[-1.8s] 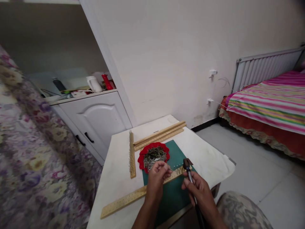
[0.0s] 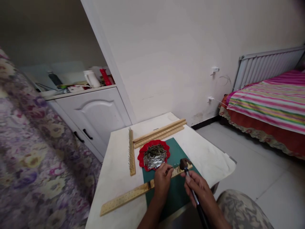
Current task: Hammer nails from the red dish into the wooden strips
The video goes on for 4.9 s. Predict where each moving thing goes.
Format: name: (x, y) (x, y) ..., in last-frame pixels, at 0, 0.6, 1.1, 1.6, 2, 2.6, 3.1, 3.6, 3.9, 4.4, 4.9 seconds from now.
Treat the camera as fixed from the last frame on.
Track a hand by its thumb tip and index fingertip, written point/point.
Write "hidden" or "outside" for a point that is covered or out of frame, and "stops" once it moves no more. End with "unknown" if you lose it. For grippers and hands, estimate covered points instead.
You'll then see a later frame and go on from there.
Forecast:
claw hammer with black handle: (193, 193) (184, 192) (192, 193) (197, 193) (198, 194) (196, 196) (199, 198) (199, 197) (198, 197) (197, 195) (189, 194)
steel nail: hidden hidden hidden hidden hidden (180, 186) (182, 192) (172, 175) (173, 172) stops
left hand: (172, 169)/(173, 171) (169, 173)/(172, 174) (171, 173)/(174, 173) (157, 165)/(158, 167) (158, 164)/(158, 166) (179, 183)/(180, 186) (181, 186)/(183, 186) (170, 175)/(172, 176) (173, 172)/(175, 175) (175, 172)/(176, 175) (173, 173)/(175, 178)
right hand: (186, 175)/(183, 176) (175, 172)/(175, 180) (186, 174)/(182, 175) (190, 174)/(186, 175) (191, 174)/(186, 174) (183, 177)/(185, 173) (187, 179)/(189, 174) (190, 176)/(189, 174) (188, 177)/(188, 176) (189, 176)/(186, 177) (180, 174)/(177, 178)

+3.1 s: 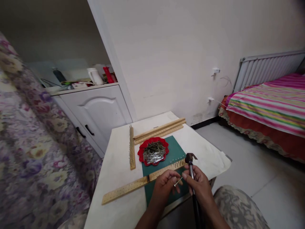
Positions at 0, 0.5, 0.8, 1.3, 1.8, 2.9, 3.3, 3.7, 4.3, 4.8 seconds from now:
claw hammer with black handle: (194, 190) (194, 189) (194, 188) (192, 187) (185, 186) (192, 184) (192, 184) (191, 183) (188, 185) (188, 186)
steel nail: (178, 181) (170, 167) (171, 165) stops
left hand: (178, 178)/(180, 179) (168, 169)/(170, 170) (171, 167)/(173, 169) (173, 166)/(174, 170) (171, 168)/(173, 172) (160, 166)/(163, 167) (155, 161)/(157, 162) (156, 159)/(156, 161) (171, 175)/(173, 179) (174, 180)/(175, 180)
right hand: (184, 172)/(186, 168) (186, 170)/(186, 169) (185, 170)/(185, 170) (186, 170)/(183, 171) (177, 167)/(174, 172) (187, 168)/(183, 171) (187, 168)/(183, 172) (186, 169)/(182, 172) (179, 173)/(180, 173) (179, 173)/(180, 171)

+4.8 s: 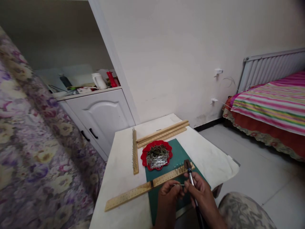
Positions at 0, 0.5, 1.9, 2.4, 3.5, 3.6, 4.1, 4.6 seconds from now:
claw hammer with black handle: (194, 193) (196, 195) (181, 192) (206, 191) (189, 187) (189, 186) (188, 184) (183, 187)
long wooden strip with dot marks and dark knot: (152, 184) (152, 184) (152, 184) (153, 184) (158, 181) stops
steel nail: (180, 185) (172, 171) (170, 173) (172, 172) hidden hidden hidden hidden
left hand: (179, 187)/(180, 186) (170, 170)/(172, 173) (170, 174)/(173, 175) (165, 183)/(167, 176) (156, 167)/(160, 168) (158, 165)/(161, 166) (160, 162)/(160, 165) (156, 158)/(158, 160)
right hand: (185, 180)/(185, 177) (186, 179)/(186, 177) (173, 175)/(173, 180) (200, 173)/(195, 171) (181, 163)/(176, 165) (181, 167)/(177, 169) (180, 166)/(177, 169) (173, 170)/(173, 172)

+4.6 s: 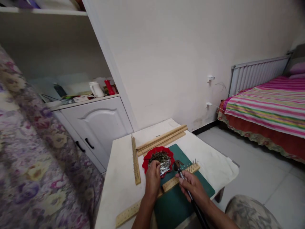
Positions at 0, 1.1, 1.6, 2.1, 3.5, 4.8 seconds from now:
claw hammer with black handle: (190, 193) (218, 194) (215, 195) (204, 195) (211, 192) (205, 199)
steel nail: (161, 165) (184, 171) (186, 172) (183, 175) (183, 174) hidden
left hand: (160, 166)/(161, 167) (182, 173)/(182, 174) (184, 173)/(185, 174) (183, 175)/(185, 178) (164, 174)/(166, 175) (190, 191)/(190, 194)
right hand: (179, 177)/(178, 178) (207, 172)/(202, 171) (203, 174)/(198, 176) (192, 177)/(187, 179) (199, 173)/(195, 175) (192, 183)/(192, 182)

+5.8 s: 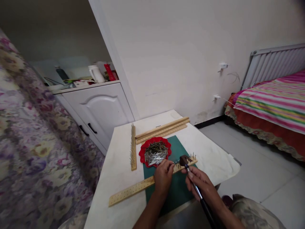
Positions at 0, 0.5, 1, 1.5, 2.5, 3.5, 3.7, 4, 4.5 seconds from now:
claw hammer with black handle: (198, 191) (187, 187) (187, 187) (194, 186) (198, 187) (196, 190) (197, 189) stops
steel nail: hidden hidden hidden hidden hidden (181, 179) (175, 175) (172, 168) (174, 168)
left hand: (173, 164)/(175, 167) (172, 167)/(173, 170) (171, 168)/(172, 171) (171, 170)/(173, 171) (155, 159)/(156, 162) (181, 179)/(180, 180) (174, 174)/(174, 174) (171, 168)/(173, 171) (173, 169)/(176, 171)
right hand: (188, 171)/(184, 172) (177, 167)/(175, 172) (176, 168)/(174, 172) (186, 167)/(182, 168) (188, 168)/(184, 169) (185, 174)/(184, 172) (187, 172)/(186, 171) stops

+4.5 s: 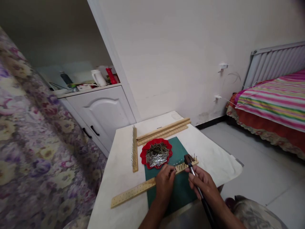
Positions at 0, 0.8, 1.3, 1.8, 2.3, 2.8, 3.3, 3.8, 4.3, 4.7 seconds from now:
claw hammer with black handle: (200, 190) (191, 191) (193, 190) stops
steel nail: hidden hidden hidden hidden hidden (158, 162) (180, 185) (171, 172) (172, 168) (172, 168)
left hand: (174, 170)/(177, 172) (175, 172)/(177, 174) (176, 172)/(179, 173) (158, 163)/(159, 164) (158, 161)/(158, 161) (158, 163)/(161, 165) (176, 186)/(175, 186) (171, 172)/(170, 174) (172, 168)/(173, 170) (172, 167)/(173, 170)
right hand: (190, 173)/(188, 171) (182, 175)/(179, 177) (185, 175)/(182, 177) (187, 174)/(183, 176) (188, 174)/(183, 175) (185, 175)/(183, 175) (183, 179)/(182, 175) (186, 175)/(185, 172) stops

